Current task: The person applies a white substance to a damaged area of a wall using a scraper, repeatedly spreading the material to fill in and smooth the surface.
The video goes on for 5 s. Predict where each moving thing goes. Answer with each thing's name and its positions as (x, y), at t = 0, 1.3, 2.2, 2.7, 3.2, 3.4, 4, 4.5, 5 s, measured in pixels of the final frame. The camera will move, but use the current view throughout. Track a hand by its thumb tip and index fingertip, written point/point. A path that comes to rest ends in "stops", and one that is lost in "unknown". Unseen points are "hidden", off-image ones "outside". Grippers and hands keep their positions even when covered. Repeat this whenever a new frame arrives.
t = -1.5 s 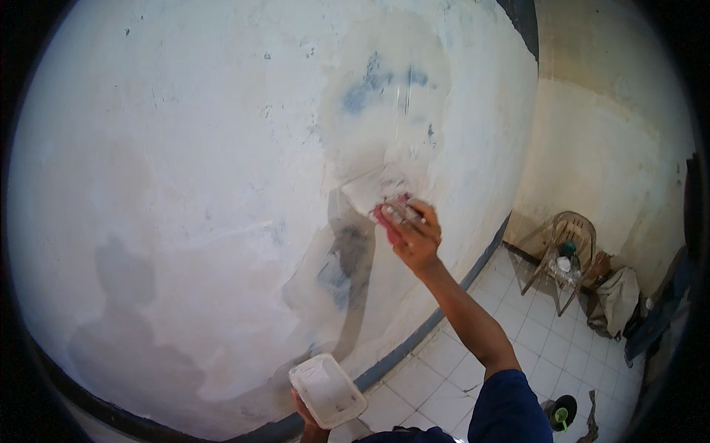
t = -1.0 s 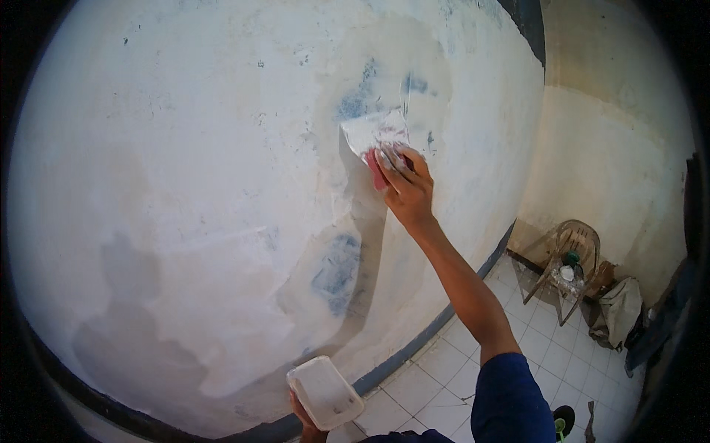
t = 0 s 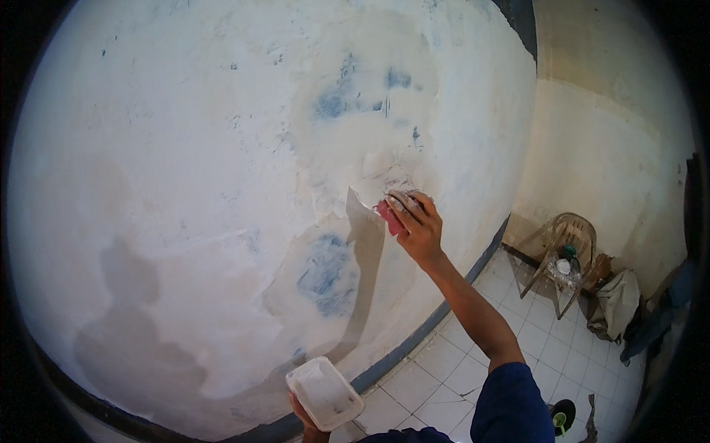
wide scraper with red handle: (387, 197) (394, 152) (428, 183) (430, 198) (419, 173) (429, 202) (409, 217) (414, 130) (421, 191)
right hand: (411, 215)/(392, 198) (413, 176)/(400, 159) (429, 199)/(422, 179) (434, 214)/(430, 195) (425, 197)/(418, 176) (435, 219)/(430, 201) (415, 235)/(410, 214) (422, 158)/(419, 135) (417, 211)/(417, 189)

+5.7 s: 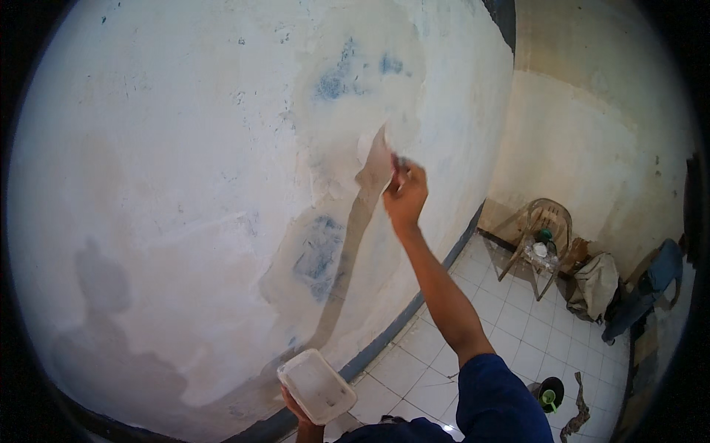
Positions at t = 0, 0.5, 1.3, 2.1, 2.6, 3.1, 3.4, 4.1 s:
wide scraper with red handle: (395, 158) (371, 187) (383, 177) (361, 176) (365, 174) (382, 138) (386, 189) (381, 154)
right hand: (400, 181)/(400, 157) (381, 209)/(373, 192) (386, 197)/(381, 178) (368, 205)/(360, 189) (375, 200)/(365, 185) (390, 161)/(386, 144) (388, 204)/(381, 190) (395, 178)/(389, 156)

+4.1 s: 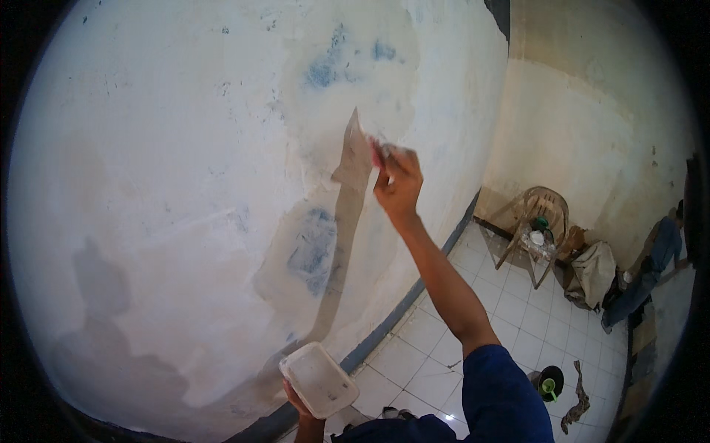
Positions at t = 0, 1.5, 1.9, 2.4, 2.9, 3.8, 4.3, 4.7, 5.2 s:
wide scraper with red handle: (374, 143) (394, 157) (402, 179) (398, 179) (404, 165) (407, 171) (419, 157) (377, 192) (374, 180)
right hand: (388, 168)/(382, 145) (401, 180)/(401, 164) (405, 196)/(400, 180) (402, 194)/(398, 175) (402, 185)/(399, 166) (409, 187)/(404, 167) (417, 180)/(418, 159) (389, 204)/(382, 188) (382, 202)/(375, 195)

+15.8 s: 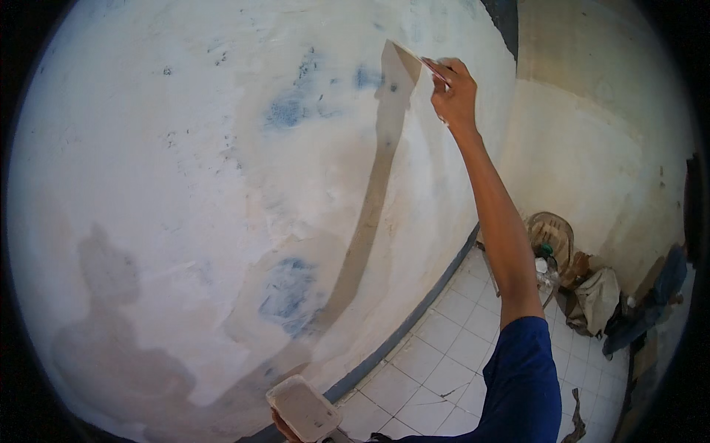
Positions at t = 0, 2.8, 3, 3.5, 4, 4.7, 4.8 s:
wide scraper with red handle: (425, 62) (421, 74) (411, 80) (400, 100) (413, 51) (409, 120) (425, 123)
right hand: (434, 85)/(421, 65) (437, 89)/(422, 69) (431, 91)/(413, 76) (411, 123)/(402, 105) (430, 70)/(416, 50) (421, 131)/(411, 114) (433, 131)/(424, 114)

